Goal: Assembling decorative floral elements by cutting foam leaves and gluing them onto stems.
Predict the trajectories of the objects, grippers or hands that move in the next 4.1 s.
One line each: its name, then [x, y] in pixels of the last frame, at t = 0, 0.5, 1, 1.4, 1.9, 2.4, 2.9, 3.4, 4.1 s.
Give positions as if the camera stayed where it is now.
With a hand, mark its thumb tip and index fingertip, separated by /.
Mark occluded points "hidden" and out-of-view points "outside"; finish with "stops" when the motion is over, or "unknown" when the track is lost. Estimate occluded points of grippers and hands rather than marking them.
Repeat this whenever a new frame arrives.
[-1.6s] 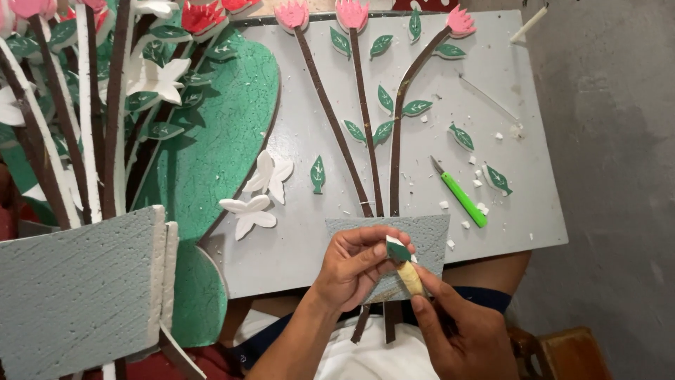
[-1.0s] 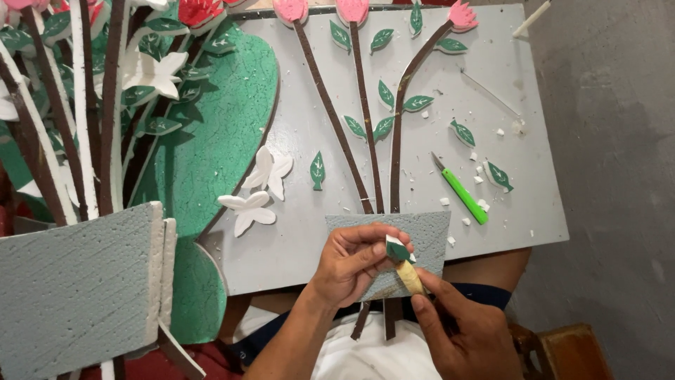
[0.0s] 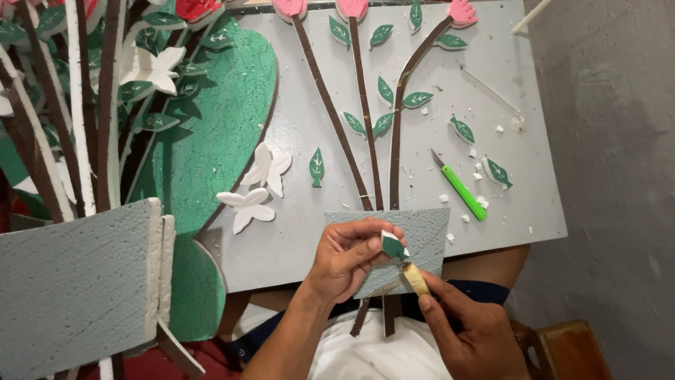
craft knife with yellowish handle: [416, 279] [429, 269] [420, 263] [419, 263] [419, 264] [418, 266] [416, 270] [416, 274] [424, 269]
right hand: [426, 304]/[419, 267] [439, 294]/[427, 259] [430, 281]/[415, 236] [429, 281]/[415, 236] [428, 286]/[416, 241] [427, 288]/[417, 241] [425, 293]/[416, 246] [425, 298]/[415, 250] [433, 291]/[420, 243]

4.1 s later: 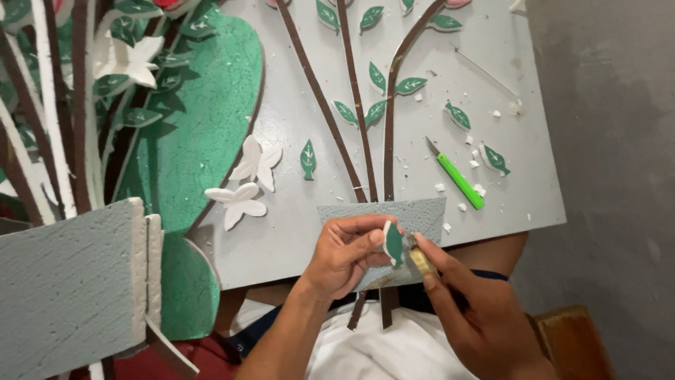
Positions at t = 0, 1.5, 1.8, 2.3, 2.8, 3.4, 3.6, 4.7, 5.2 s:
craft knife with yellowish handle: [421, 262] [411, 270] [417, 272] [407, 267] [403, 264] [407, 268] [409, 270] [414, 266] [423, 280]
right hand: [430, 283]/[417, 235] [423, 296]/[410, 245] [431, 297]/[417, 247] [410, 287]/[407, 246] [410, 284]/[404, 245] [414, 294]/[411, 245] [416, 297]/[412, 247] [428, 286]/[409, 240] [437, 294]/[410, 253]

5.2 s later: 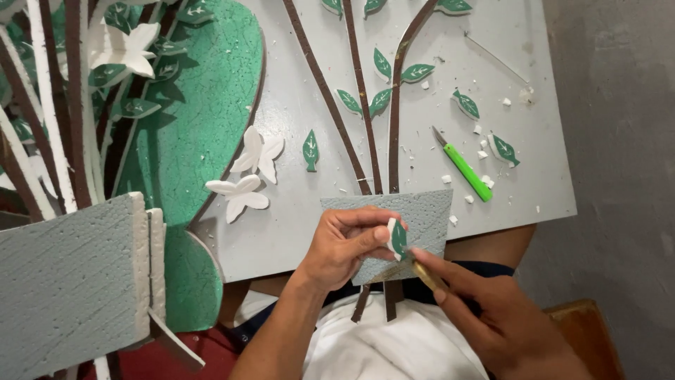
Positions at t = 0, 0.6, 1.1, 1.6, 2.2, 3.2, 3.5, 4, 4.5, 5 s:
green foam leaf: [398, 239] [400, 244] [399, 243] [401, 241] [402, 234] [390, 226] [391, 231] [393, 233] stops
craft knife with yellowish handle: [427, 275] [426, 265] [439, 279] [453, 281] [433, 270] [407, 254] [410, 258] stops
right hand: [441, 290]/[414, 248] [432, 286]/[416, 244] [440, 297]/[418, 255] [423, 281]/[423, 275] [405, 266]/[412, 251] [417, 278]/[407, 230] [421, 280]/[409, 231] [423, 283]/[410, 234] stops

